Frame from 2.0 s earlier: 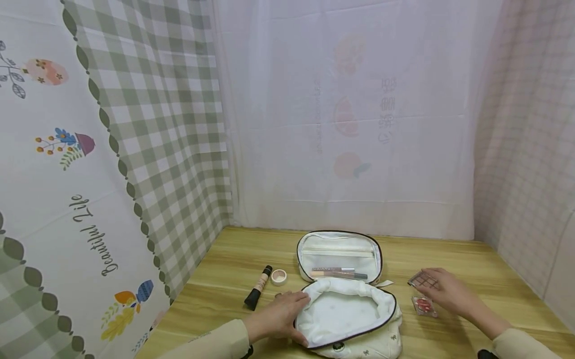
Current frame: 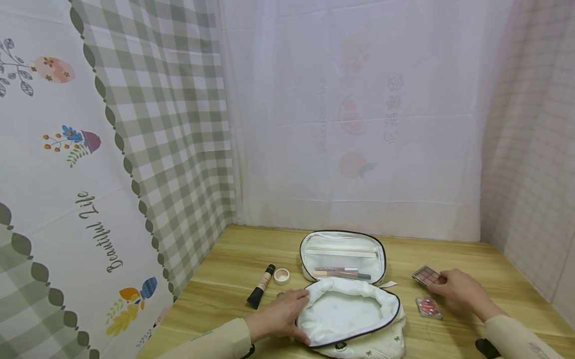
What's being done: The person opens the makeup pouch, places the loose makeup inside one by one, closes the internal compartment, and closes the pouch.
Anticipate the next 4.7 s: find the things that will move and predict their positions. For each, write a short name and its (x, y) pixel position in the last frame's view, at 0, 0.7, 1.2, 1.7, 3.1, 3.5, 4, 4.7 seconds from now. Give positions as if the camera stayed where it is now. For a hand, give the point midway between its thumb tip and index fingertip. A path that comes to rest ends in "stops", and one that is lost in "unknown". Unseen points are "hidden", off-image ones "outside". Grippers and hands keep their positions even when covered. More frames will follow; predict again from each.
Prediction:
nine-pan eyeshadow palette: (429, 278) (393, 272) (359, 288) (337, 307) (325, 310) stops
right hand: (443, 289) (405, 278) (370, 292) (348, 311) (338, 318) (338, 312) (375, 298) (428, 292)

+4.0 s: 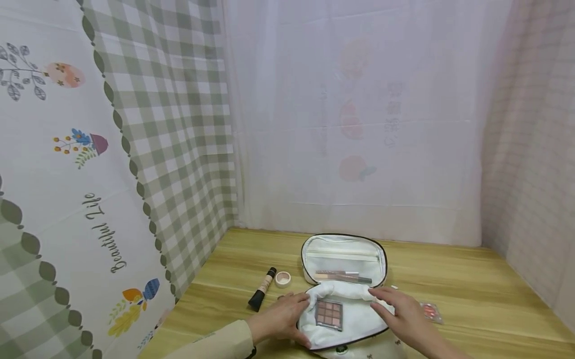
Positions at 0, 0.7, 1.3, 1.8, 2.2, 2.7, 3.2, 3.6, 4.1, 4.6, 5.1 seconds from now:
small clear red blush compact: (430, 312) (430, 312) (430, 310) (430, 310) (429, 311) (429, 307) (417, 298) (408, 293) (398, 291) (383, 293) (366, 300)
right hand: (375, 301) (429, 296) (439, 310) (437, 313) (438, 315) (436, 310) (424, 303) (415, 297) (404, 296) (388, 297) (371, 305)

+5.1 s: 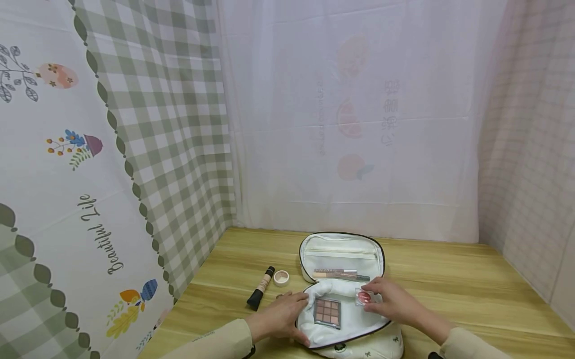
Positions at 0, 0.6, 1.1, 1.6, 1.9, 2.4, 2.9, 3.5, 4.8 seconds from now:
small clear red blush compact: (364, 298) (355, 306) (353, 308) stops
right hand: (369, 303) (360, 311) (357, 314) (354, 316) (355, 315) (360, 312) (376, 310) (388, 325) (394, 332)

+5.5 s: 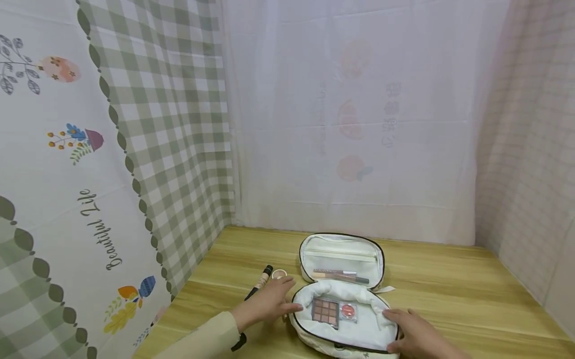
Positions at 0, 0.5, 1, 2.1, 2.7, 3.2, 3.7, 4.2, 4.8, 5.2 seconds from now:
small round white cream jar: (279, 274) (279, 274) (279, 274) (280, 276) (281, 276) (283, 274) (286, 271) (297, 272) (320, 279) (341, 289)
left hand: (304, 297) (287, 287) (290, 295) (289, 278) (287, 281) (290, 278) (294, 275) (307, 277) (330, 284) (352, 294)

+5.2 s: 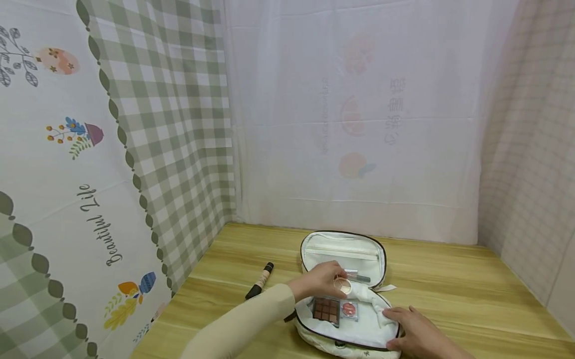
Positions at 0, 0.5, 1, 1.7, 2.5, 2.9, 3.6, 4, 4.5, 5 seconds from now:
small round white cream jar: (342, 287) (366, 292) (370, 309) (372, 316) stops
black and beige foundation tube: (260, 283) (260, 283) (260, 283) (260, 283) (260, 283) (260, 283) (260, 283) (260, 283) (260, 283) (273, 275)
left hand: (353, 293) (378, 298) (380, 314) (381, 323) (349, 283) (312, 270) (283, 282) (283, 290) (288, 300) (275, 285)

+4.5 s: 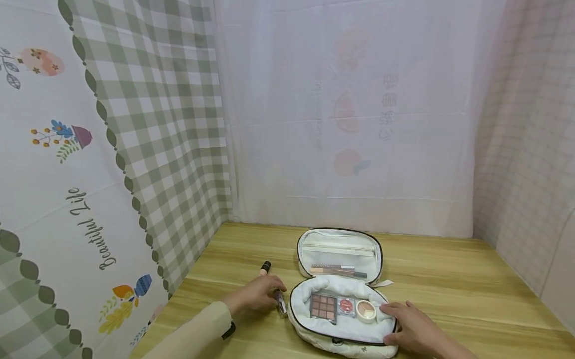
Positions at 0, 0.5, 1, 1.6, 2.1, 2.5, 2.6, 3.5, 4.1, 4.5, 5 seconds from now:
black and beige foundation tube: (264, 270) (261, 276) (258, 280) (258, 280) (259, 278) (260, 273) (261, 272) (287, 264) (317, 275) (333, 292) (347, 313)
left hand: (286, 298) (273, 284) (266, 285) (263, 286) (263, 283) (264, 276) (264, 275) (290, 268) (317, 279) (333, 294) (346, 314)

